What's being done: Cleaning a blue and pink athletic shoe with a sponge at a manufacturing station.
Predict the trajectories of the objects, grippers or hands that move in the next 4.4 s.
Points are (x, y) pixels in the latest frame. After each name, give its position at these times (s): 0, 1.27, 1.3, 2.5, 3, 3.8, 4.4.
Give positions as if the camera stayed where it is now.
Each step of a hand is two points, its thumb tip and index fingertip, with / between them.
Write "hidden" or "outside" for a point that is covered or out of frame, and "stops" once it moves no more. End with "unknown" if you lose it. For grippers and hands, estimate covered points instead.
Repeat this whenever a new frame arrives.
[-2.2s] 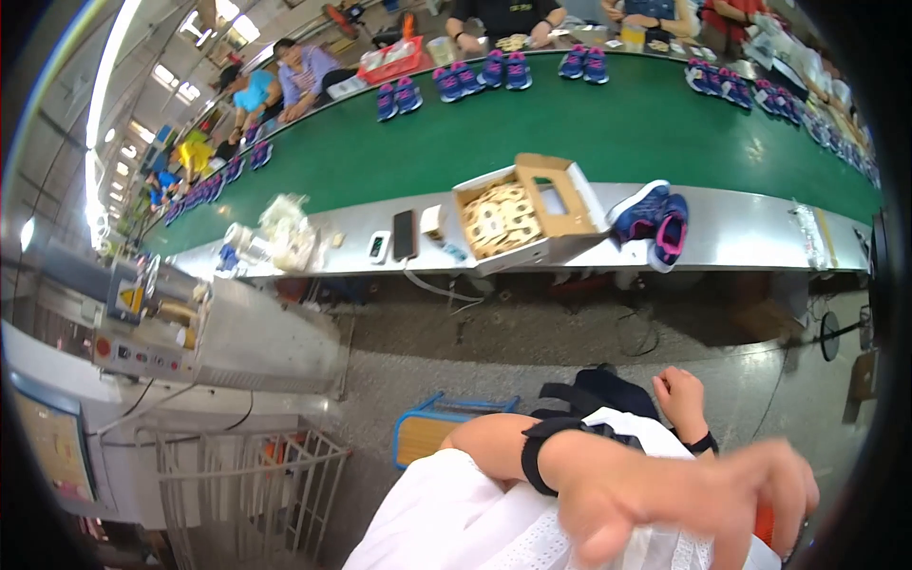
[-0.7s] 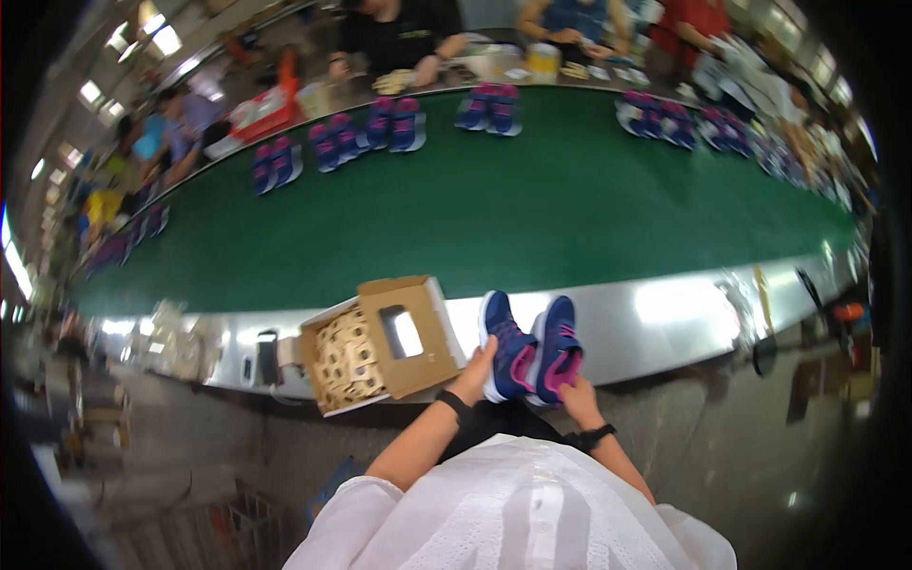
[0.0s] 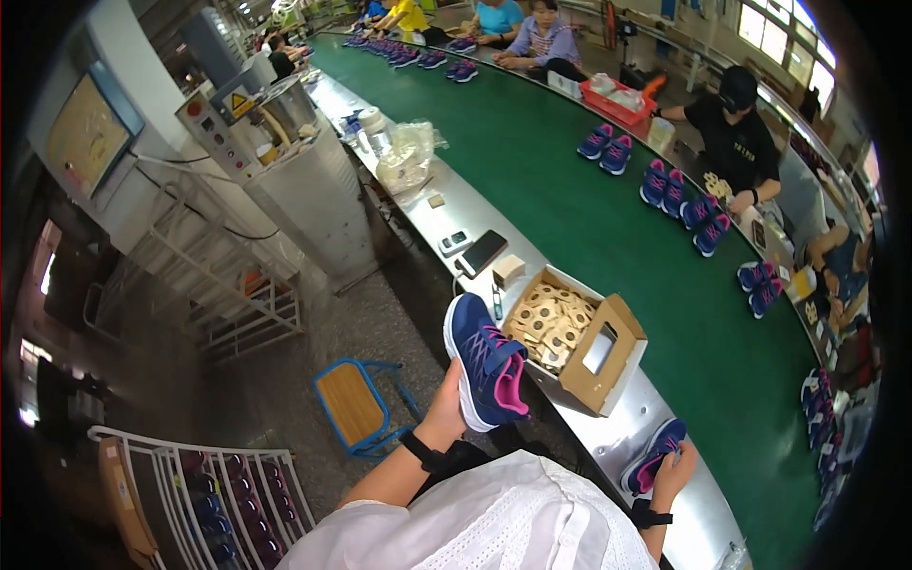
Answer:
blue and pink athletic shoe: (486, 362) (319, 224) (321, 218) (357, 174) (373, 187) (380, 191) (382, 196)
small beige sponge block: (435, 201) hidden hidden (396, 166) (414, 179) stops
left hand: (458, 356)/(492, 349) (305, 238)/(319, 235) (308, 232)/(320, 230) (389, 156)/(412, 168) (415, 173)/(435, 185) stops
right hand: (670, 458)/(679, 446) (443, 219)/(445, 209) (445, 220)/(446, 212) (396, 160)/(406, 164) (400, 179)/(413, 184) (394, 181)/(405, 192) (406, 177)/(420, 188)

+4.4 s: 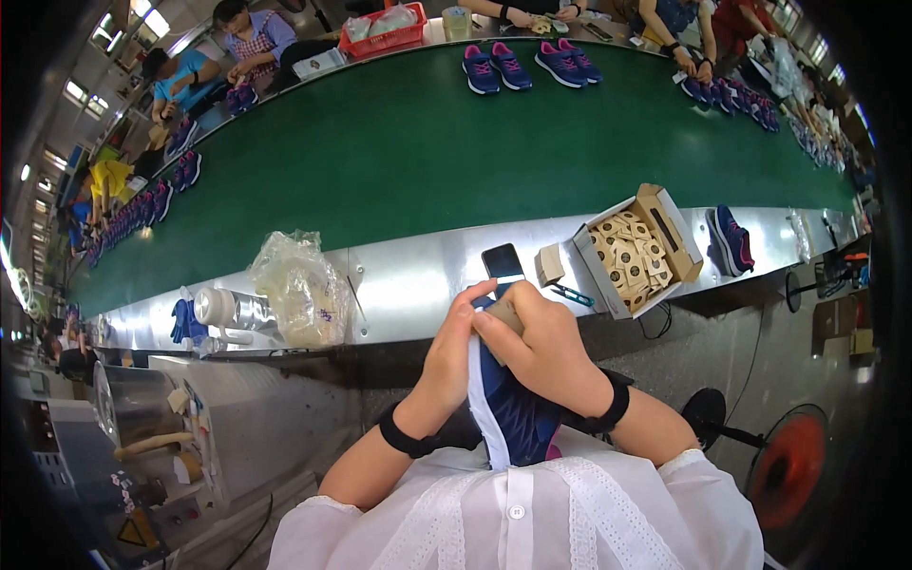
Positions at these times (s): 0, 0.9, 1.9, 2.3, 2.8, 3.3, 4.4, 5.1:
blue and pink athletic shoe: (509, 396) (452, 378) (427, 381) (437, 387) (445, 383) (452, 384) (418, 390) (428, 386)
small beige sponge block: (502, 313) hidden (447, 407) (459, 413) (471, 415) (491, 428) (491, 468) (484, 429)
left hand: (460, 307)/(486, 286) (438, 383)/(438, 355) (421, 386)/(394, 361) (432, 392)/(402, 369) (439, 388)/(410, 367) (445, 390)/(413, 367) (415, 401)/(385, 372) (429, 394)/(398, 365)
right hand: (480, 336)/(507, 324) (494, 391)/(496, 372) (442, 425)/(455, 413) (447, 424)/(463, 413) (460, 427)/(478, 418) (478, 437)/(499, 427) (488, 474)/(503, 460) (473, 451)/(484, 431)

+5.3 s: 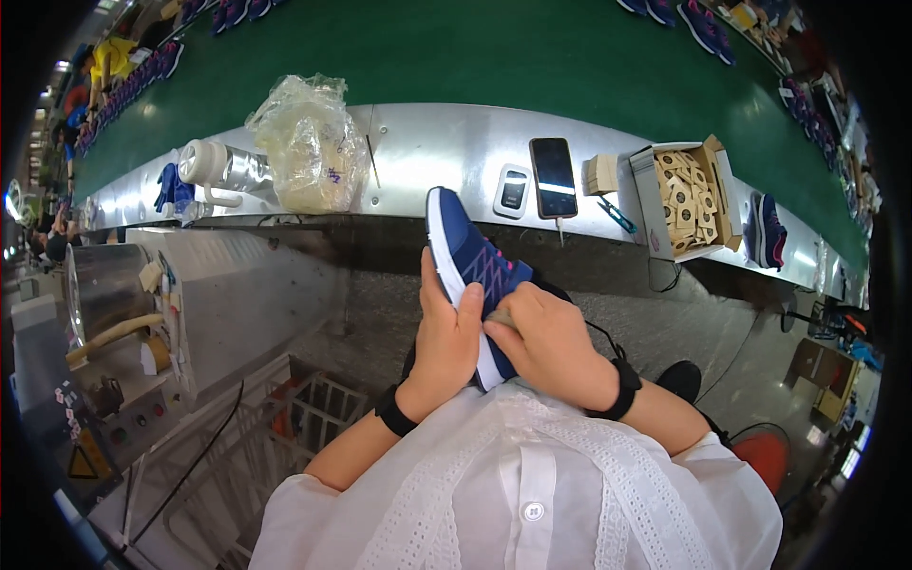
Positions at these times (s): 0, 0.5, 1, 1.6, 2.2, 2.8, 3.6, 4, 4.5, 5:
small beige sponge block: (500, 318) (523, 359) (514, 329) (516, 311) (532, 357) (529, 356) (515, 309) (530, 332) (517, 308) (515, 343)
right hand: (491, 331)/(510, 321) (510, 367)/(533, 354) (500, 346)/(524, 334) (498, 325)/(520, 310) (516, 368)/(537, 352) (517, 364)/(538, 352) (495, 319)/(521, 309) (513, 340)/(536, 331) (499, 315)/(523, 306) (500, 347)/(524, 338)

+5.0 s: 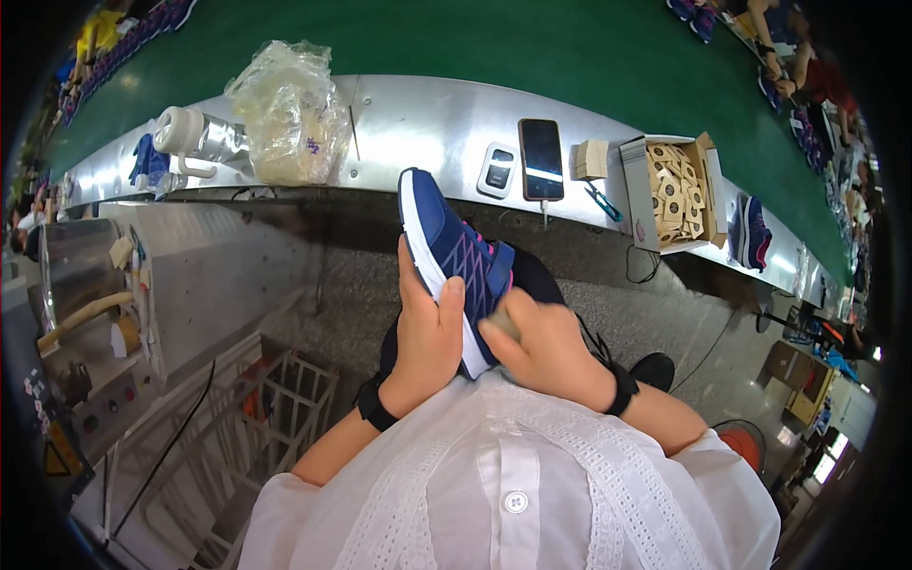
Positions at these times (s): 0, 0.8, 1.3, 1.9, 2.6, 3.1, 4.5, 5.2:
small beige sponge block: (500, 325) (525, 333) (512, 334) (512, 332) (510, 330) (493, 304) (506, 317) (526, 356)
left hand: (451, 281)/(408, 239) (433, 291)/(405, 245) (432, 287)/(405, 246) (435, 279)/(407, 234) (436, 278)/(400, 233) (443, 289)/(401, 246) (460, 299)/(408, 245) (433, 288)/(418, 248)
right hand: (484, 328)/(510, 321) (506, 325)/(514, 325) (492, 344)/(513, 332) (491, 342)/(515, 326) (491, 340)/(513, 323) (474, 322)/(498, 311) (486, 326)/(511, 315) (506, 368)/(525, 352)

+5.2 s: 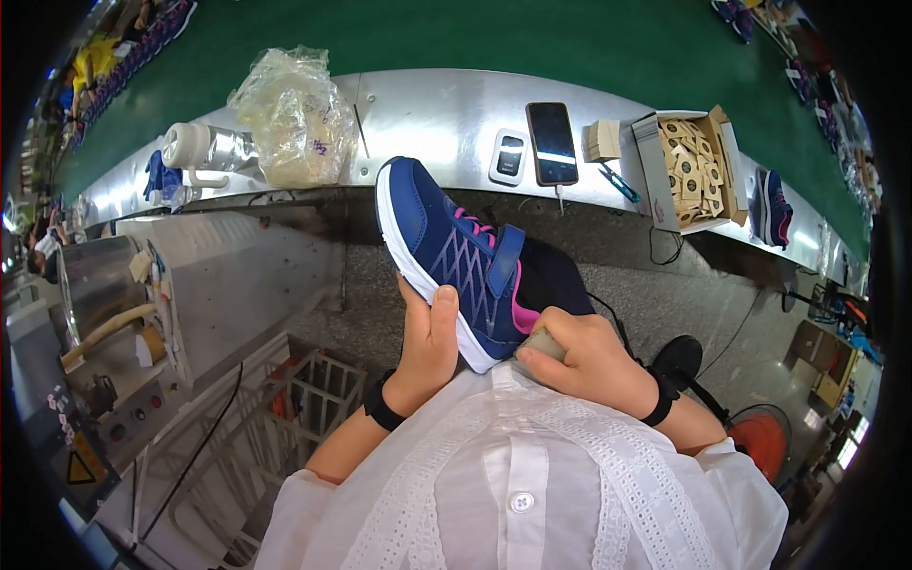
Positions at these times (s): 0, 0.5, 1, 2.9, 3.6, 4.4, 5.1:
blue and pink athletic shoe: (453, 264) (464, 251) (478, 264) (476, 244) (399, 255) (312, 293) (426, 60)
small beige sponge block: (542, 348) (495, 337) hidden (487, 321) (493, 188) (408, 135) (392, 135)
left hand: (443, 283)/(428, 243) (457, 281)/(440, 234) (472, 289)/(439, 235) (458, 277)/(430, 227) (337, 278)/(363, 240) (275, 309)/(280, 285) (139, 89)/(144, 81)
right hand: (522, 362)/(540, 343) (504, 338)/(519, 328) (524, 334)/(532, 326) (486, 332)/(499, 318) (486, 181)/(492, 168) (400, 165)/(397, 147) (421, 73)/(420, 82)

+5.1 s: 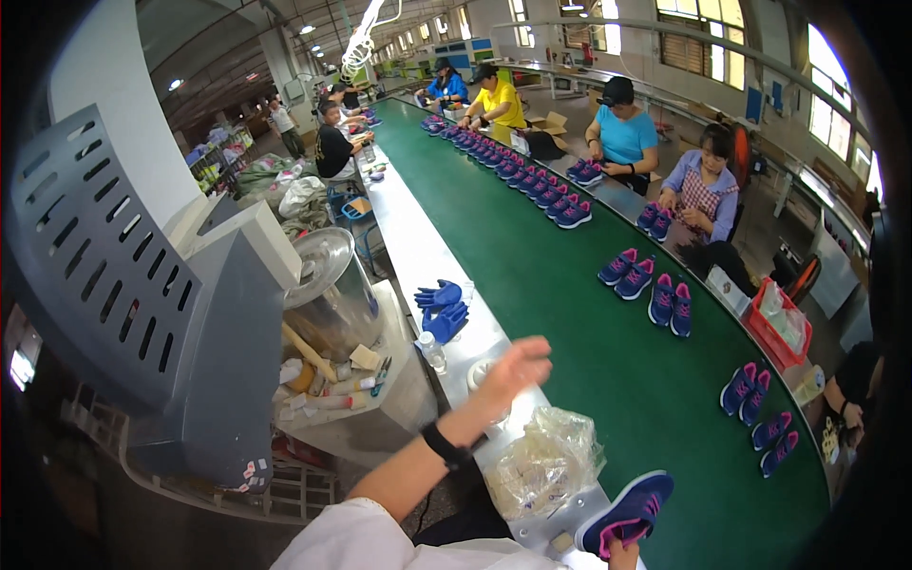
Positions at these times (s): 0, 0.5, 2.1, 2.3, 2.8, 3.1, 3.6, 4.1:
blue and pink athletic shoe: (626, 516) (596, 538) (569, 499) stops
small clear plastic bottle: (432, 353) (432, 353) (432, 353) (432, 353) (420, 338) (433, 339) (488, 301) (579, 413)
small white cloth: hidden hidden (537, 341) (559, 379) (588, 431) (593, 459) (587, 393) (604, 420)
left hand: (544, 372)/(547, 348) (463, 299)/(462, 303) (522, 339)/(531, 332) (548, 375)/(558, 370) (435, 343)/(404, 338) (445, 348)/(416, 339) (491, 321)/(483, 289) (564, 434)/(596, 393)
right hand: (613, 535)/(607, 533) (591, 569)/(589, 569) (617, 453)/(632, 444) (563, 377)/(577, 352) (602, 422)/(603, 431) (603, 461)/(602, 464) (602, 403)/(612, 411) (609, 416)/(615, 409)

